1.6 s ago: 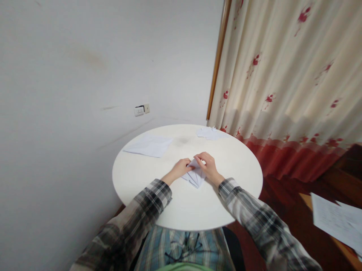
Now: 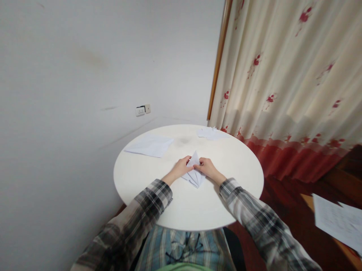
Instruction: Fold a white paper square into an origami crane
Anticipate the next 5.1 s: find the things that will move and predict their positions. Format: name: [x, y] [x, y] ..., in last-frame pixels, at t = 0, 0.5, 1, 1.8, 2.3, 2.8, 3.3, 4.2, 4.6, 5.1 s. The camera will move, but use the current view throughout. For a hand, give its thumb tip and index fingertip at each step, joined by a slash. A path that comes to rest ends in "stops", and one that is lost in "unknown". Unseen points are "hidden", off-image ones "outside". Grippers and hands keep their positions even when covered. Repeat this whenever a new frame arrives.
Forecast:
left hand: [193, 168]/[194, 162] [195, 160]/[194, 163] stops

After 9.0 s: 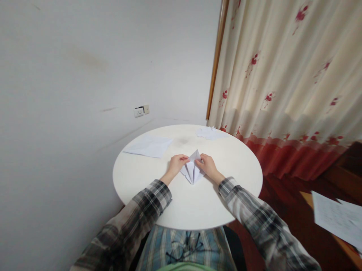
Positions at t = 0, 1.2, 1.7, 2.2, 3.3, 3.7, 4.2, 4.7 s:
partly folded white origami paper: [192, 169] [195, 167] [196, 167] [196, 166] [199, 162] stops
left hand: [190, 161]/[190, 160] [195, 167]/[196, 168] [196, 169]/[196, 169] [197, 170]/[198, 167] [198, 173]/[202, 173] [199, 178]/[203, 180] [195, 169]/[197, 169] [196, 172]/[198, 172]
right hand: [196, 161]/[198, 163] [197, 163]/[199, 162] [196, 166]/[197, 164] [198, 163]/[199, 163] [205, 160]/[206, 159] stops

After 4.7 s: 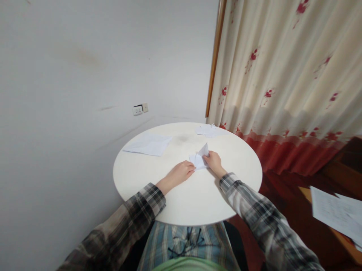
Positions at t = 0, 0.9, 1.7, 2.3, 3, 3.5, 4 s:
partly folded white origami paper: [199, 159] [196, 160] [195, 160] [196, 159] [189, 158] stops
left hand: [194, 171]/[197, 171] [198, 179]/[203, 178] [197, 179]/[201, 180] [194, 173]/[199, 170] [187, 164]/[190, 161] stops
right hand: [204, 156]/[206, 156] [201, 158]/[199, 155] [201, 157]/[199, 155] [204, 157]/[201, 155] [194, 168]/[190, 168] [197, 172]/[188, 172] [197, 170]/[190, 168]

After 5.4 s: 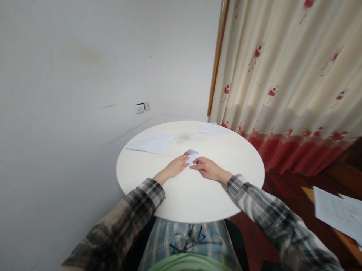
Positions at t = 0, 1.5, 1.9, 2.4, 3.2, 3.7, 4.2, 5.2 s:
left hand: [189, 163]/[190, 158] [191, 169]/[190, 159] [192, 171]/[191, 159] [194, 168]/[195, 163] [194, 168]/[195, 162] [195, 168]/[196, 163] [191, 163]/[192, 162] [196, 173]/[193, 163]
right hand: [200, 169]/[190, 169] [202, 167]/[194, 167] [199, 168]/[193, 166] [199, 164]/[194, 162] [200, 165]/[196, 161] [200, 165]/[192, 161] [202, 163]/[199, 160] [196, 172]/[196, 161]

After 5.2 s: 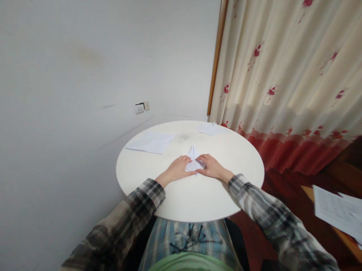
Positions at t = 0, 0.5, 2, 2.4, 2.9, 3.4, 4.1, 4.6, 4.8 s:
partly folded white origami paper: [194, 163] [194, 163] [195, 170] [194, 170] [193, 172] [193, 172] [189, 174] stops
left hand: [196, 173]/[193, 163] [197, 172]/[193, 162] [192, 165]/[195, 163] [190, 163]/[193, 157] [192, 159]/[193, 153] [192, 158]/[192, 151] [191, 151]/[190, 148] stops
right hand: [196, 172]/[196, 161] [196, 169]/[197, 161] [196, 172]/[193, 167] [196, 173]/[192, 168] [194, 169]/[192, 169] [193, 163]/[192, 163] [190, 170]/[190, 169] stops

